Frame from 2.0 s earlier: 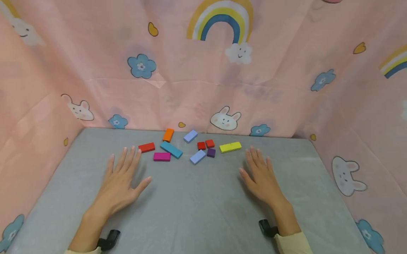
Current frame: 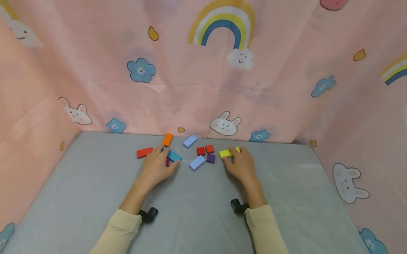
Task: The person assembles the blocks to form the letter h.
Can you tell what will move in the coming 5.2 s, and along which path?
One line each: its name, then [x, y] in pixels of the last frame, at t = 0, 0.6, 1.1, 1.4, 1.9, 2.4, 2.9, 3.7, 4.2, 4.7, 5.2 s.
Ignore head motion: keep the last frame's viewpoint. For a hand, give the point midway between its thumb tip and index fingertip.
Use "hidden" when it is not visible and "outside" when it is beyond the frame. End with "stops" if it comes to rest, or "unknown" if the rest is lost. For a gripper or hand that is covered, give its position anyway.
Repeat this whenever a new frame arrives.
long blue block: [172, 155] [173, 156] [173, 158] [174, 160] [173, 160] [173, 157] [167, 174] [153, 225] [156, 238] [153, 245] [152, 245]
long yellow block: [229, 152] [228, 154] [228, 155] [227, 155] [228, 155] [227, 155] [228, 155] [226, 155] [224, 153] [212, 153] [188, 169]
left hand: [180, 155] [183, 157] [184, 161] [184, 162] [183, 161] [184, 158] [177, 173] [164, 222] [169, 235] [167, 241] [168, 243]
right hand: [232, 153] [231, 154] [229, 156] [229, 155] [231, 157] [232, 157] [232, 157] [230, 157] [229, 153] [217, 153] [193, 169]

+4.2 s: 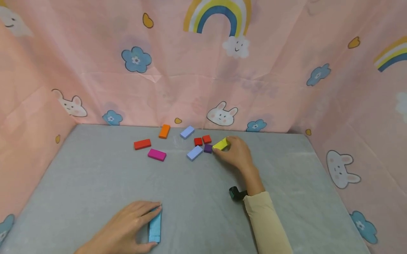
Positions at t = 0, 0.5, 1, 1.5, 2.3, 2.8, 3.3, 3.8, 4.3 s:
long yellow block: [221, 144] [209, 144] [185, 159] [166, 174] [157, 190] [156, 194] stops
left hand: [168, 223] [166, 229] [167, 231] [165, 234] [165, 237] [166, 237] [166, 236] [167, 236] [168, 223]
right hand: [226, 144] [214, 144] [191, 160] [171, 175] [160, 193] [161, 193] [161, 194] [161, 194] [165, 186]

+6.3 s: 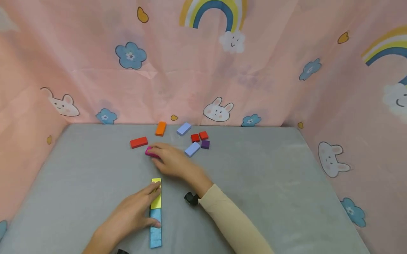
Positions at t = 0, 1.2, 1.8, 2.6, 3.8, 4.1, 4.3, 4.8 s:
magenta block: [152, 152] [160, 161] [156, 167] stops
right hand: [156, 156] [163, 160] [160, 167] [161, 168] [161, 169] [160, 165] [158, 164] [154, 159]

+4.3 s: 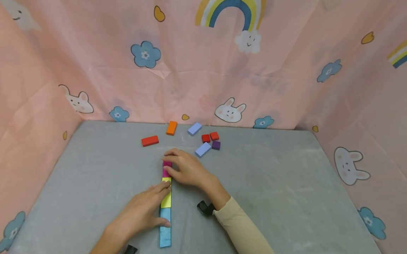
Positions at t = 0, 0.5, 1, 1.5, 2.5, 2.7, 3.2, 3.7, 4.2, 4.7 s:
red rectangular block: [150, 141] [150, 141] [150, 141] [145, 144] [150, 147] [153, 146] [158, 143] [165, 146] [168, 151] [168, 154]
right hand: [169, 164] [165, 159] [157, 152] [150, 147] [152, 150] [155, 148] [160, 144] [168, 148] [171, 150] [170, 153]

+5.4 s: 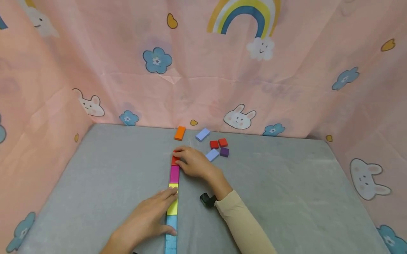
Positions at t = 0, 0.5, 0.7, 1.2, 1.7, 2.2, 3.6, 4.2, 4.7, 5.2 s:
orange block: [180, 133] [180, 133] [180, 133] [180, 133] [180, 133] [180, 133] [179, 136] [181, 139] [184, 143] [193, 165]
right hand: [180, 158] [181, 157] [182, 156] [183, 159] [184, 158] [182, 150] [182, 138] [186, 142] [188, 143] [196, 165]

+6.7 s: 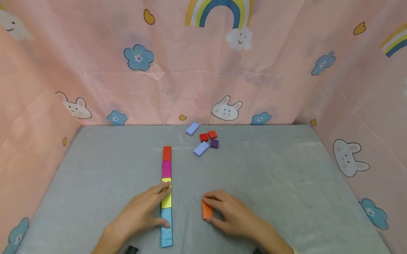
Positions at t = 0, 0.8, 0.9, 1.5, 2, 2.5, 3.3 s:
orange block: [207, 209] [212, 222] stops
right hand: [210, 208] [214, 220] stops

